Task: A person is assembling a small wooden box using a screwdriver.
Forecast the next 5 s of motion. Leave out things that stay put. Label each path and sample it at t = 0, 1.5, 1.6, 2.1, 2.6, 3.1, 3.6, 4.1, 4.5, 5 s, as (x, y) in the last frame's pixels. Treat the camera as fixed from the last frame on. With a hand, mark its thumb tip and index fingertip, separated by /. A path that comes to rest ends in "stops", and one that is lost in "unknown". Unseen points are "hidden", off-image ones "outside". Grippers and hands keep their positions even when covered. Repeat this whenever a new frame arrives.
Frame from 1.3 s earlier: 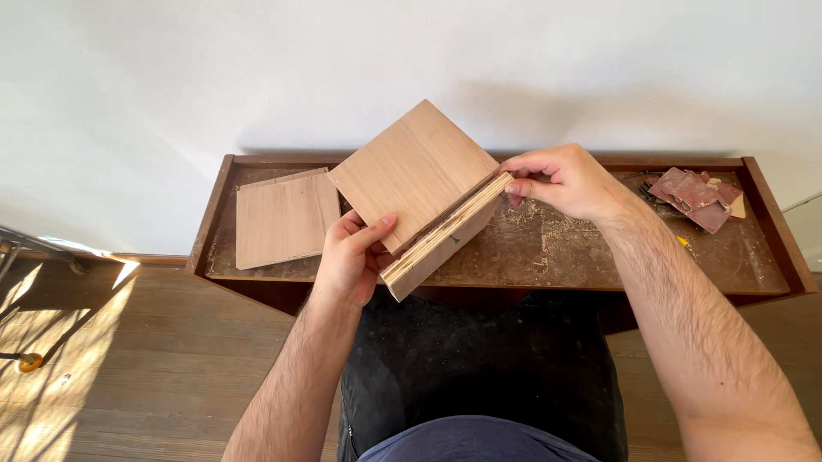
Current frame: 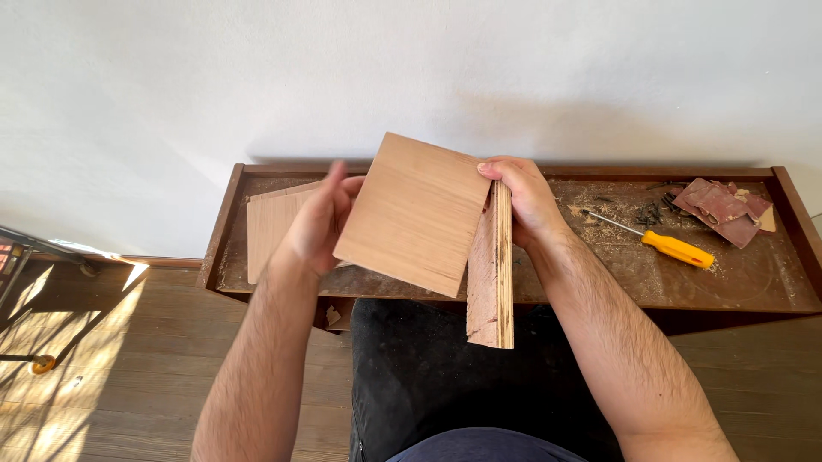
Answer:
square wooden panel: (414, 213) (426, 243) (426, 243) (421, 238) (416, 220) (416, 208) stops
thick plywood board with screws: (492, 264) (497, 249) (496, 249) (492, 246) (485, 225) stops
left hand: (337, 161)/(390, 180) (409, 216)/(407, 207) (409, 217)/(405, 207) (405, 212)/(398, 201) (409, 200)/(395, 190) (412, 189)/(394, 182) (410, 194)/(391, 183) (407, 200)/(374, 139) (413, 224)/(399, 169) (411, 221)/(394, 167)
right hand: (482, 170)/(479, 174) (530, 131)/(479, 154) (527, 131)/(478, 154) (506, 133)/(473, 153) (488, 111)/(465, 133) (474, 111)/(455, 136) (498, 120)/(496, 117) (507, 182)/(506, 145) (492, 223)/(496, 168) (550, 221)/(556, 201)

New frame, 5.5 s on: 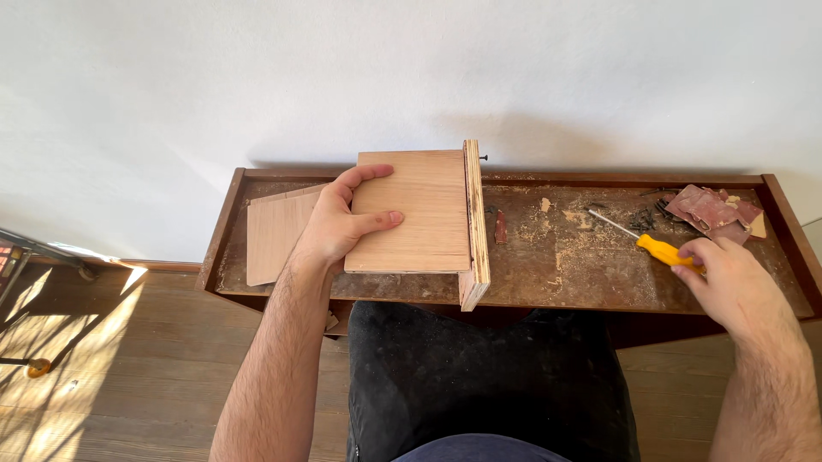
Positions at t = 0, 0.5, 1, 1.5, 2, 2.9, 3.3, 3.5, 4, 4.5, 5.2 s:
yellow-handled screwdriver: (650, 245) (646, 216) (576, 163) (569, 162) (568, 161) (567, 157) (568, 151) (561, 153) (570, 156) (570, 159) (584, 177)
right hand: (678, 268)/(684, 259) (653, 229)/(660, 221) (591, 177)/(586, 154) (583, 175)/(579, 155) (581, 174)/(576, 154) (581, 172)/(579, 149) (584, 167)/(583, 140) (579, 160)/(573, 144) (583, 176)/(588, 152) (579, 164)/(571, 158) (584, 189)/(581, 189)

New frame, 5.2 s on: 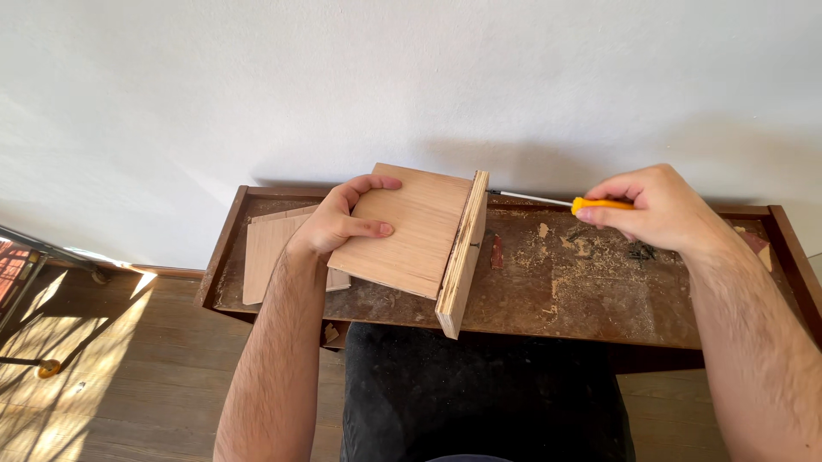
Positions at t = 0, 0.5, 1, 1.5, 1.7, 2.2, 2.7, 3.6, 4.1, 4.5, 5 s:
square wooden panel: (403, 230) (422, 225) (421, 225) (421, 223) (422, 222) (421, 222) (421, 223) stops
thick plywood board with screws: (464, 254) (479, 254) stops
yellow-handled screwdriver: (579, 205) (600, 229) (596, 230) (599, 226) (597, 224) (595, 223) (593, 226) (597, 225) (604, 217) (599, 225) (602, 226)
left hand: (390, 229)/(398, 188) (412, 190)/(418, 176) (443, 184)/(403, 190) (446, 183)/(402, 188) (446, 183)/(402, 188) (446, 181)/(402, 190) (446, 183)/(400, 188) (450, 185)/(402, 188) stops
right hand: (581, 215)/(578, 215) (599, 249)/(601, 231) (596, 230)/(611, 225) (596, 233)/(609, 223) (593, 235)/(594, 231) (594, 226)/(609, 209) (586, 237)/(589, 236) (589, 236)/(599, 246) (599, 221)/(622, 209) (588, 249)/(596, 231) (595, 242)/(618, 260)

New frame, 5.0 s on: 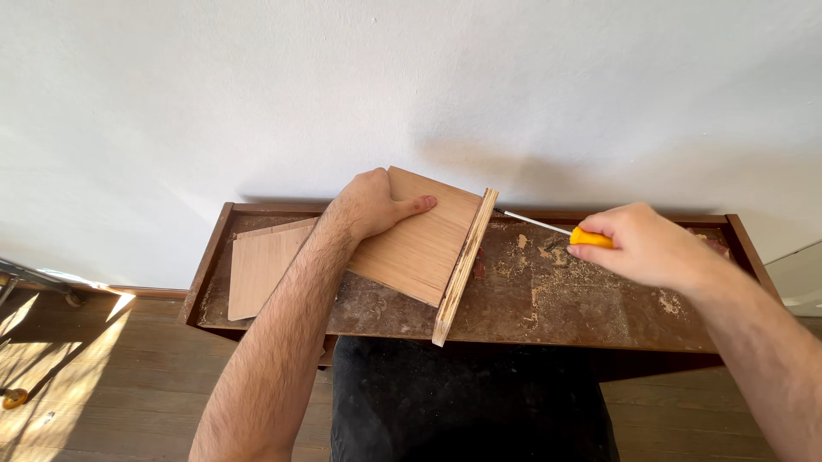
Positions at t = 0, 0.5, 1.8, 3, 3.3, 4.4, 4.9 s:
right hand: (572, 251)/(593, 268) (574, 251)/(585, 217) (570, 245)/(573, 242) (570, 238)/(592, 227) (565, 238)/(585, 264) (577, 235)/(585, 223) (567, 243)/(595, 267)

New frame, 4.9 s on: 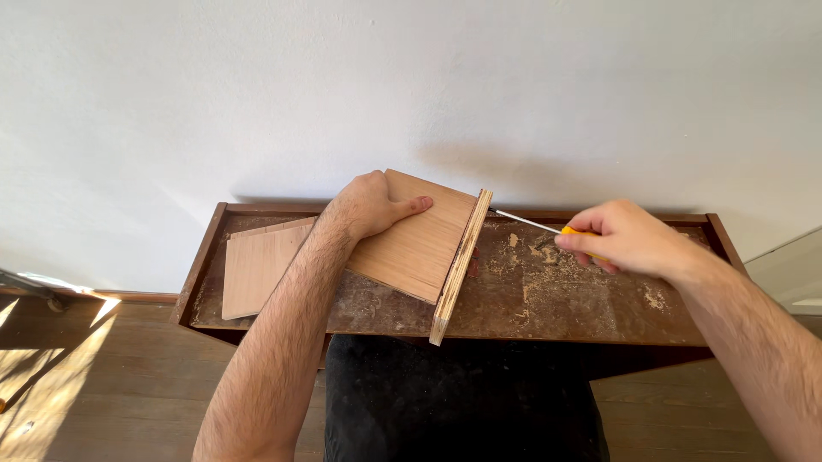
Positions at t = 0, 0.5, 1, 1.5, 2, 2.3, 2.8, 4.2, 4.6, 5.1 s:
yellow-handled screwdriver: (566, 232) (562, 227) (562, 229) (564, 225) (564, 230) (568, 230) (581, 235) (586, 290) (575, 285) (572, 281)
left hand: (433, 200)/(386, 201) (430, 200)/(384, 202) (428, 200)/(383, 203) (430, 202)/(383, 202) (435, 202)/(386, 204) (415, 195)/(401, 200) (401, 220)/(401, 205) (400, 229)/(402, 209) stops
right hand: (555, 241)/(581, 265) (557, 225)/(582, 222) (549, 247)/(567, 234) (554, 239)/(571, 232) (556, 236)/(574, 257) (560, 240)/(572, 238) (572, 242)/(590, 230) (574, 297)/(595, 282) (563, 294)/(586, 278) (563, 292)/(578, 275)

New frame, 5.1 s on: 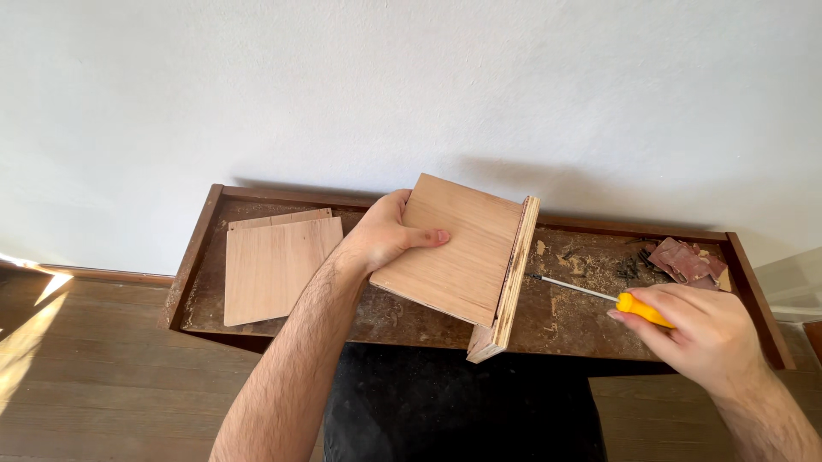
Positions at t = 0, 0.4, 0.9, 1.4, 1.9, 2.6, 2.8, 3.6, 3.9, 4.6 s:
yellow-handled screwdriver: (625, 303) (627, 308) (626, 306) (620, 301) (625, 302) (622, 261) (619, 246) (628, 244) (619, 242) (628, 246)
right hand: (614, 314)/(634, 298) (624, 325)/(628, 303) (618, 318)/(636, 300) (610, 309)/(630, 292) (618, 310)/(635, 292) (628, 260)/(617, 264) (621, 245)/(618, 249) (608, 253)/(640, 234) (607, 260)/(629, 224) (630, 238)/(641, 249)

